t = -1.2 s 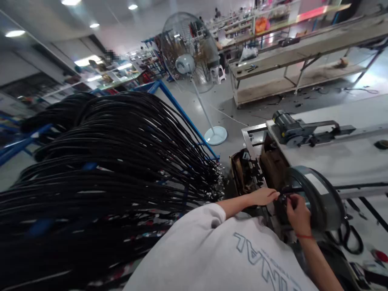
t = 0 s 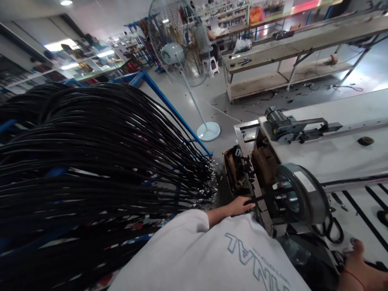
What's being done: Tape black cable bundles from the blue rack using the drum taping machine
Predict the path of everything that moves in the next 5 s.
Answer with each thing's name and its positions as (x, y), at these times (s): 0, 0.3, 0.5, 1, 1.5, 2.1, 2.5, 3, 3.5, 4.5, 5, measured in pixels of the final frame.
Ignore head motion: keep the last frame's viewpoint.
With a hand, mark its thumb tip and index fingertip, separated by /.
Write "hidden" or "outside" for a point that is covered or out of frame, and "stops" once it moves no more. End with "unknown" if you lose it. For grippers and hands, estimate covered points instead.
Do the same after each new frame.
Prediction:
black cable bundle: (258, 200) (254, 201) (254, 200) (257, 195) (263, 197) (246, 199) (246, 200) (255, 196) (262, 195) (247, 203) (252, 197)
left hand: (255, 205)/(254, 207) (253, 206)/(251, 209) (252, 204)/(246, 206) (258, 200)/(253, 202) (265, 199)/(260, 203) (244, 203)/(236, 205) (243, 205)/(235, 207) (256, 199)/(253, 203) (265, 197)/(262, 198) (240, 211)/(239, 213) (250, 198)/(247, 203)

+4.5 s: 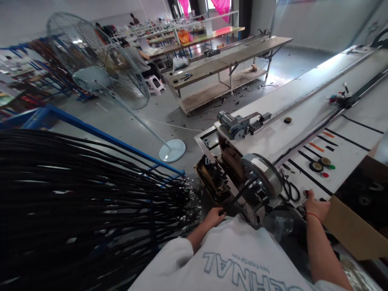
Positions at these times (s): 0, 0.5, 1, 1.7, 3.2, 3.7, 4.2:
black cable bundle: (230, 204) (232, 196) (238, 191) (228, 171) (232, 187) (231, 191) (227, 200)
left hand: (226, 215)/(226, 217) (230, 198)/(230, 204) (239, 183)/(240, 191) (232, 169)/(226, 166) (231, 183)/(231, 195) (226, 188)/(227, 204) (220, 198)/(221, 213)

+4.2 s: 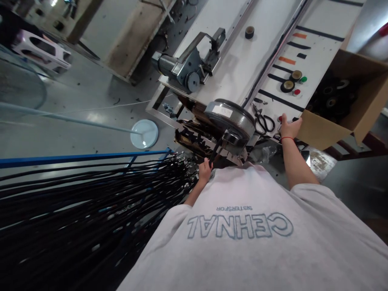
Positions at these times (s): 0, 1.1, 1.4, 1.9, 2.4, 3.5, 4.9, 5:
black cable bundle: (214, 155) (217, 147) (216, 145) (216, 149) (217, 154) (219, 146) (221, 140) (221, 136)
left hand: (207, 157)/(212, 168) (211, 141)/(218, 155) (211, 143)/(216, 156) (215, 145)/(219, 156) (222, 159)/(221, 157) (220, 139)/(227, 147) (227, 135)/(223, 141) (226, 137)/(220, 139)
right hand: (284, 115)/(298, 117) (283, 115)/(299, 116) (284, 114)/(299, 115) (284, 114)/(300, 115) (284, 113)/(299, 115) (282, 115)/(300, 113) (249, 113)/(247, 120) (261, 130)/(265, 125)

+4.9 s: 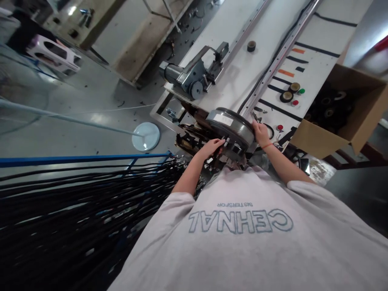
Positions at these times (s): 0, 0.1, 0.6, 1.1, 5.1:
black cable bundle: (221, 145) (221, 142) (208, 136) (209, 137) hidden
black-handled scissors: (262, 126) (261, 129) (225, 151) (268, 132) hidden
left hand: (227, 141)/(223, 147) (226, 143)/(220, 144) (211, 132)/(206, 133) (211, 133)/(206, 143) unknown
right hand: (249, 121)/(247, 127) (260, 137)/(264, 133) (218, 141)/(215, 165) (262, 136)/(268, 142) (217, 223)/(222, 208)

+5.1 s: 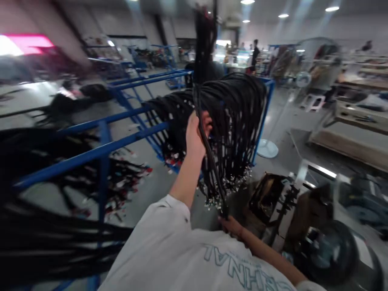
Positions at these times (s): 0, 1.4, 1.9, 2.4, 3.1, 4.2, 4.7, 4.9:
black cable bundle: (205, 141) (172, 177) (178, 164) (336, 259) (343, 245) (349, 253) (274, 223) (289, 223)
left hand: (193, 115)/(202, 119) (151, 171)/(169, 170) (181, 159)/(188, 159) (335, 258)/(305, 263) (316, 243)/(305, 237) (298, 216)/(282, 219) (265, 200)/(255, 201) (281, 210)/(273, 213)
right hand: (211, 216)/(222, 224) (199, 223)/(199, 226) (238, 224)/(240, 226) outside/(364, 266) outside/(381, 252) outside (307, 240)/(297, 241) unknown

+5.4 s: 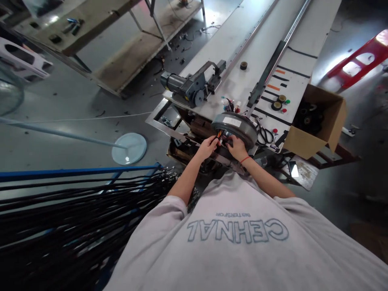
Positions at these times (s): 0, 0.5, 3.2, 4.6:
black cable bundle: (222, 139) (221, 142) (218, 146) (216, 162)
left hand: (221, 139)/(219, 144) (220, 143)/(219, 146) (224, 145)/(221, 142) (209, 181)/(209, 185)
right hand: (226, 146)/(227, 141) (224, 148)/(225, 147) (261, 96)/(257, 94) (257, 144)/(254, 139)

